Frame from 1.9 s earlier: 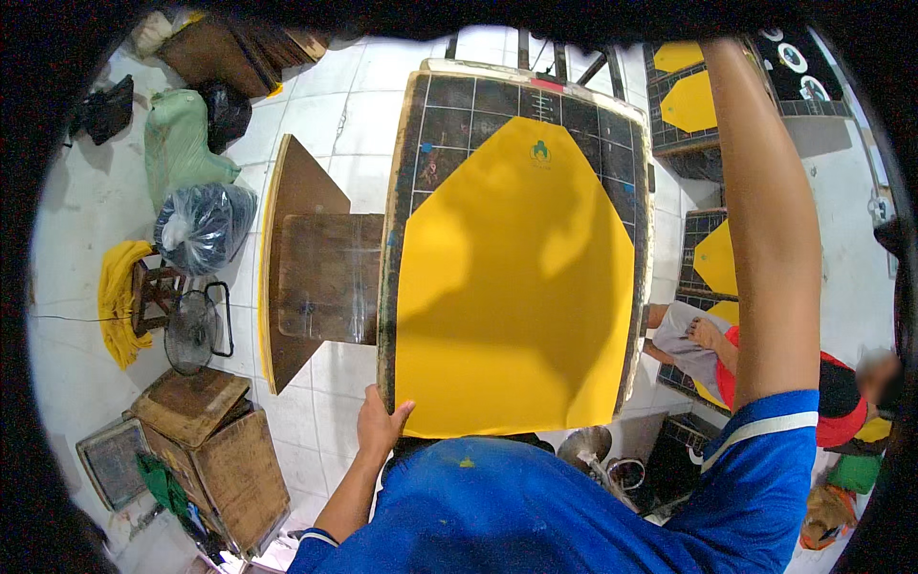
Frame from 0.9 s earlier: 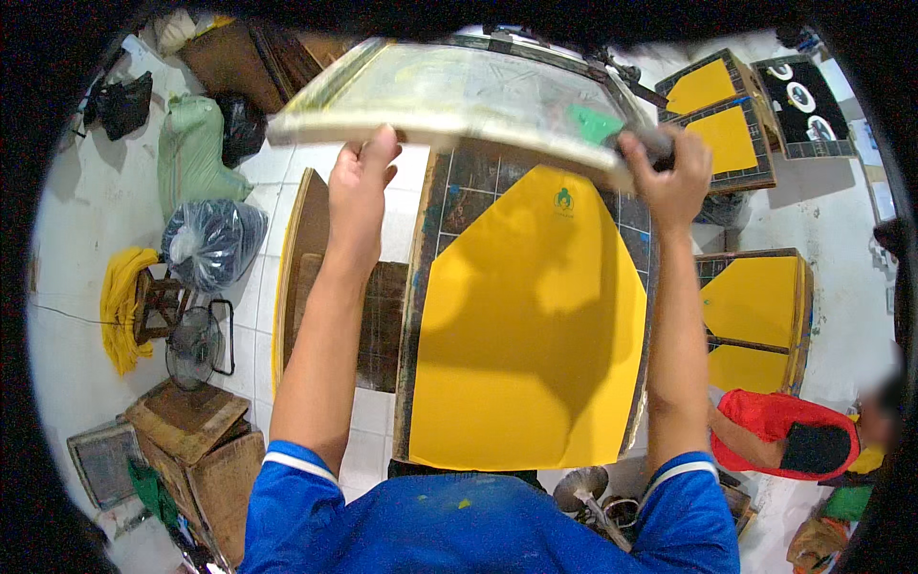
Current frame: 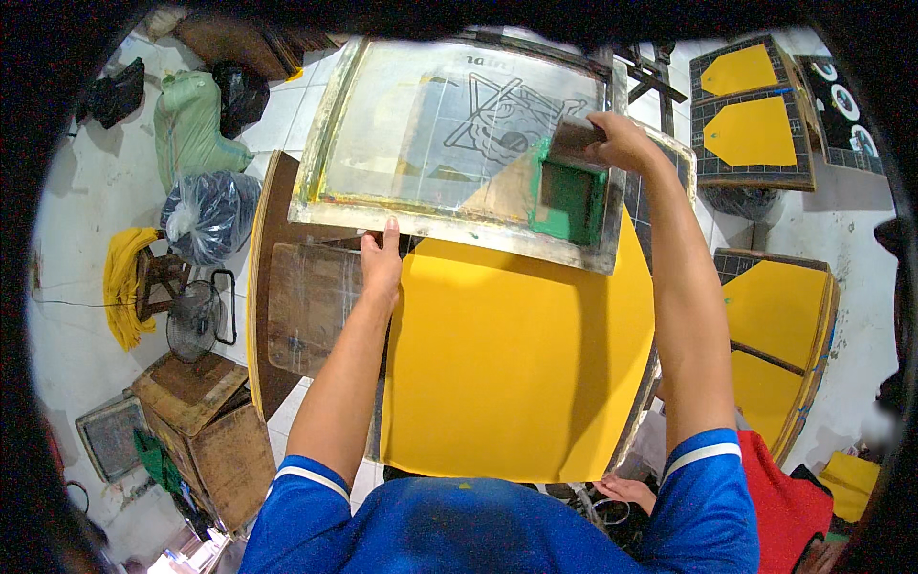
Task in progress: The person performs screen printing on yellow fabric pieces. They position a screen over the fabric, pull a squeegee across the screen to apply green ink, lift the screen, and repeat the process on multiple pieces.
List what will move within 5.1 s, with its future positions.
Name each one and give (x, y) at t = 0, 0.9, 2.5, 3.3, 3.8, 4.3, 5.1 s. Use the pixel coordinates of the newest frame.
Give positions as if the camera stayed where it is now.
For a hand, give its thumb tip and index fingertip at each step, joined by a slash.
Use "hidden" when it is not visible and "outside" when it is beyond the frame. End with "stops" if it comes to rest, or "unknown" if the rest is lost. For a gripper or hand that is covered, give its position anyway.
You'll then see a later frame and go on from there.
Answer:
screen printing frame: (462, 143) (463, 147) outside outside (633, 12) hidden hidden
squeegee: (578, 139) (570, 180) (791, 42) (763, 21) (747, 26) hidden hidden
gridded board with yellow fabric: hidden hidden (273, 284) (311, 322) (285, 343) (505, 323) (520, 318)
left hand: (391, 216)/(389, 230) (378, 216)/(384, 220) (267, 332)/(265, 335) (299, 451)/(281, 437) (243, 483)/(252, 492) (378, 434)/(353, 419) (396, 441)/(371, 425)
right hand: (592, 148)/(585, 127) (590, 190)/(584, 170) (781, 40)/(783, 42) (733, 2)/(757, 10) (722, 16)/(750, 27) (717, 18)/(758, 47) outside/(768, 12)

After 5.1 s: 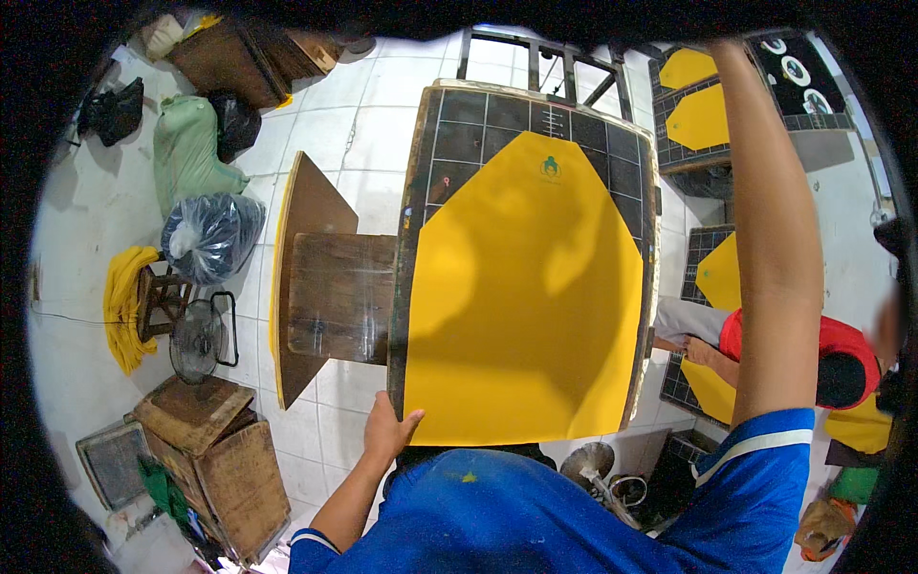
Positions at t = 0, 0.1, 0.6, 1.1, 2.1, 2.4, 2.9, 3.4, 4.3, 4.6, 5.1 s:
screen printing frame: hidden hidden (577, 9) (463, 131) (458, 139) (460, 139) (459, 137) (322, 25) outside outside outside
squeegee: hidden hidden (670, 6) (551, 171) (549, 193) (557, 182) (548, 187) (613, 117) (728, 4) (712, 6) (678, 7)
gridded board with yellow fabric: hidden hidden hidden hidden hidden hidden hidden hidden (291, 275) (268, 257) (347, 305)
left hand: (420, 414)/(392, 401) (423, 413)/(392, 400) (403, 273)/(377, 265) (379, 196)/(378, 210) (391, 202)/(395, 216) (388, 201)/(390, 207) (386, 203)/(390, 209) (360, 62)/(362, 54) (284, 328)/(281, 328) (258, 301)/(254, 311) (327, 442)/(317, 441)
right hand: outside outside (649, 9)/(679, 13) (565, 182)/(564, 167) (569, 198)/(561, 182) (574, 185)/(564, 169) (570, 196)/(558, 178) (627, 15)/(667, 30) (722, 5)/outside (690, 4)/outside outside/(681, 6)

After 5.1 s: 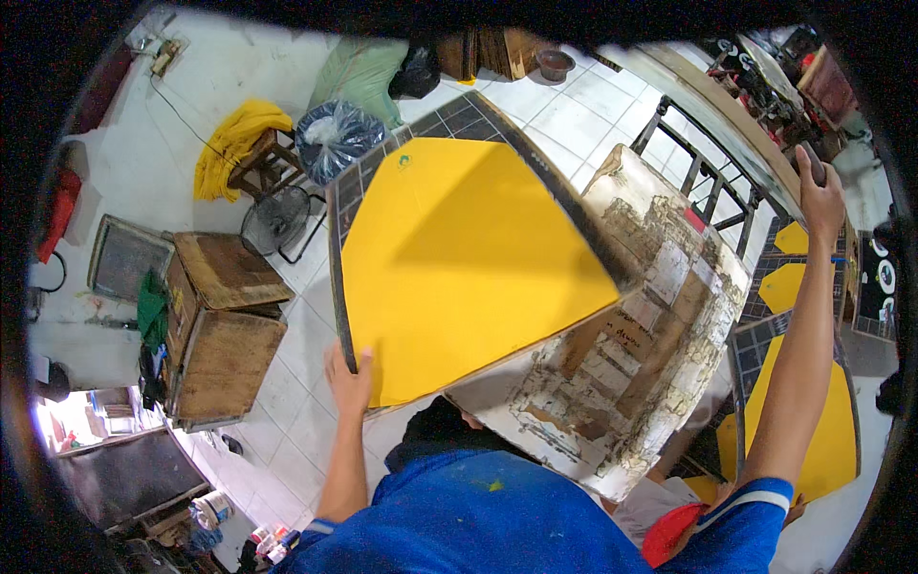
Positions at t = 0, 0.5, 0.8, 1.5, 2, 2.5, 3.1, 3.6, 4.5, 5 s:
screen printing frame: (717, 108) (756, 167) (760, 170) (771, 178) (779, 184) (617, 198) (612, 201) (613, 199) (614, 195) (670, 159)
squeegee: (813, 164) (800, 172) (803, 175) (812, 182) (818, 187) (669, 266) (684, 237) (660, 283) (656, 293) (752, 250)
gridded board with yellow fabric: (466, 255) (455, 271) (580, 335) (614, 337) (643, 298) stops
left hand: (371, 355)/(358, 351) (292, 365)/(287, 379) (421, 362)/(404, 360) (462, 392)/(441, 369) (522, 297)/(501, 284) (539, 206)/(529, 218) (547, 217)/(523, 230) (548, 219)/(534, 228) (540, 212)/(536, 225) (612, 117)/(609, 103)
right hand: (799, 150)/(816, 164) (789, 166)/(807, 172) (791, 164)/(810, 185) (803, 139)/(821, 161) (803, 174)/(821, 180) (677, 280)/(682, 268) (691, 248)/(690, 232) (672, 295)/(675, 284) (666, 311)/(670, 290) (810, 170)/(820, 187)

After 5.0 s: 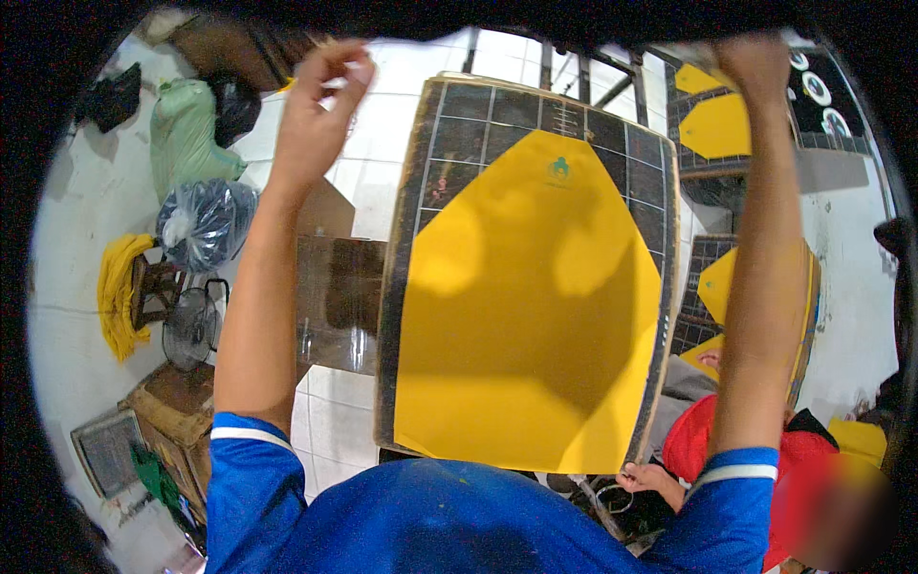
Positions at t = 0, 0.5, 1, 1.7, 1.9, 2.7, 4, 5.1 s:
screen printing frame: (501, 58) outside outside outside outside hidden (450, 139) (451, 156)
squeegee: (654, 123) (754, 29) (741, 13) (708, 9) (700, 16) hidden (571, 187) (550, 179)
gridded board with yellow fabric: hidden (292, 254) (269, 244) (312, 283) (290, 306) (508, 305) (500, 299) (500, 299)
left hand: (367, 67)/(363, 50) (274, 323)/(280, 329) (255, 292)/(255, 307) (291, 430)/(299, 442) (259, 461)/(270, 475) (394, 429)/(363, 408) (364, 184)/(367, 194) (383, 212)/(386, 226)
right hand: outside/(722, 18) (731, 18)/outside (729, 7)/(732, 0) outside/(707, 6) (668, 3)/(701, 11) (665, 0)/(706, 26) (576, 193)/(589, 173) (573, 191)/(567, 175)

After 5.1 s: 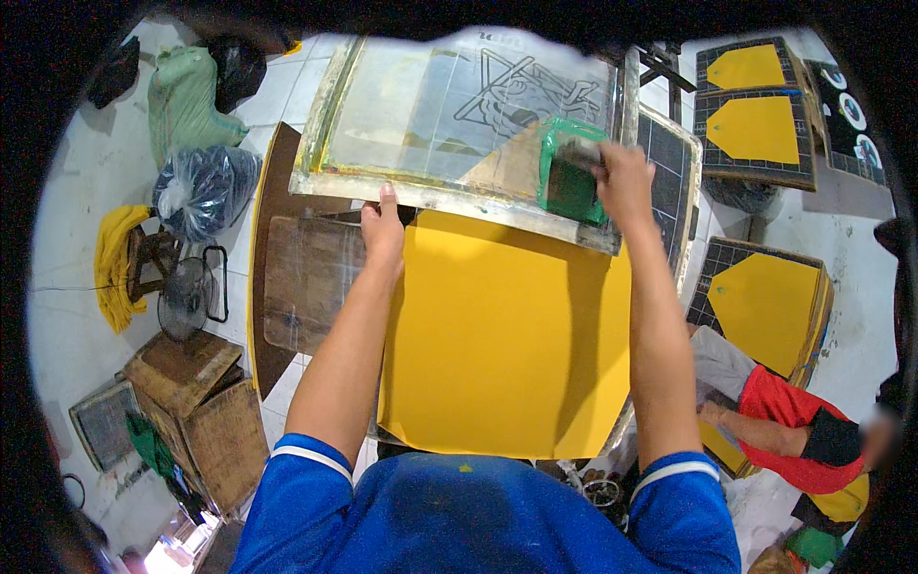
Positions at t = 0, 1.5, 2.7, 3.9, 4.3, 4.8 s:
screen printing frame: (466, 122) outside outside outside outside outside
squeegee: (579, 155) (769, 69) hidden (797, 30) (785, 25) (778, 29)
gridded board with yellow fabric: hidden (218, 303) (263, 237) (237, 350) (310, 296) (312, 305)
left hand: (385, 184)/(389, 198) (396, 31)/(371, 9) (257, 316)/(255, 310) (255, 490)/(235, 486) (409, 422)/(376, 403) (266, 458)/(281, 466)
right hand: (605, 172)/(599, 153) (740, 52)/(777, 60) unknown

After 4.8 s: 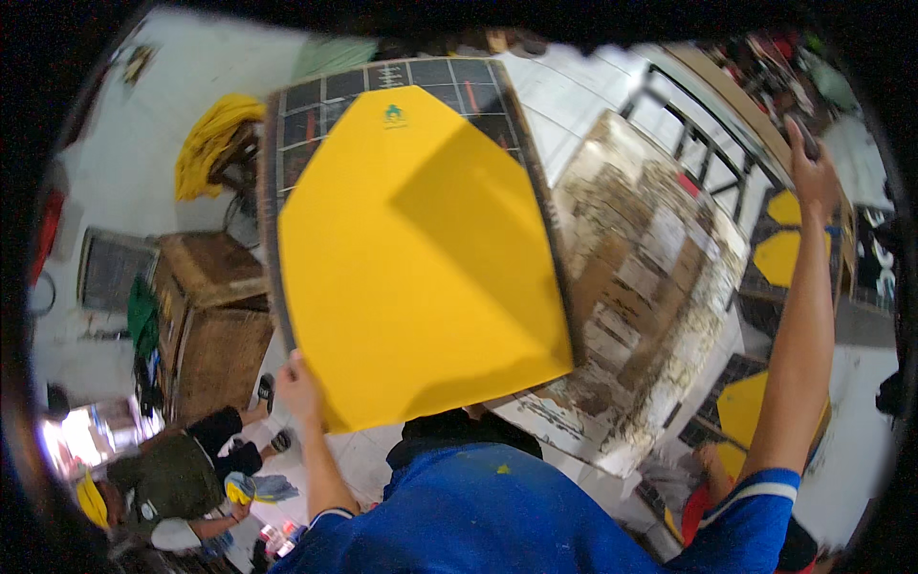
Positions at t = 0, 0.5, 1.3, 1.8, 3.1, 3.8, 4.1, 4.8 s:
screen printing frame: (724, 100) hidden hidden (790, 149) (597, 165) (602, 162) (601, 161) (643, 118)
squeegee: (806, 138) hidden hidden hidden (675, 201) (671, 233) (667, 213) (731, 213)
gridded board with yellow fabric: (419, 244) (561, 298) (595, 308) (601, 301) (601, 291) stops
left hand: (297, 352)/(302, 373) (422, 323)/(407, 328) (461, 362)/(441, 332) (467, 356)/(439, 332) (523, 186)/(514, 206) (526, 184)/(524, 201) (525, 182)/(524, 199) (549, 104)/(554, 104)
right hand: (788, 124)/(808, 137) (791, 124)/(810, 149) (799, 97)/(818, 129) (818, 143)/(830, 141) (681, 210)/(681, 195) (676, 250)/(679, 236) (676, 223)/(677, 206) (714, 204)/(746, 211)

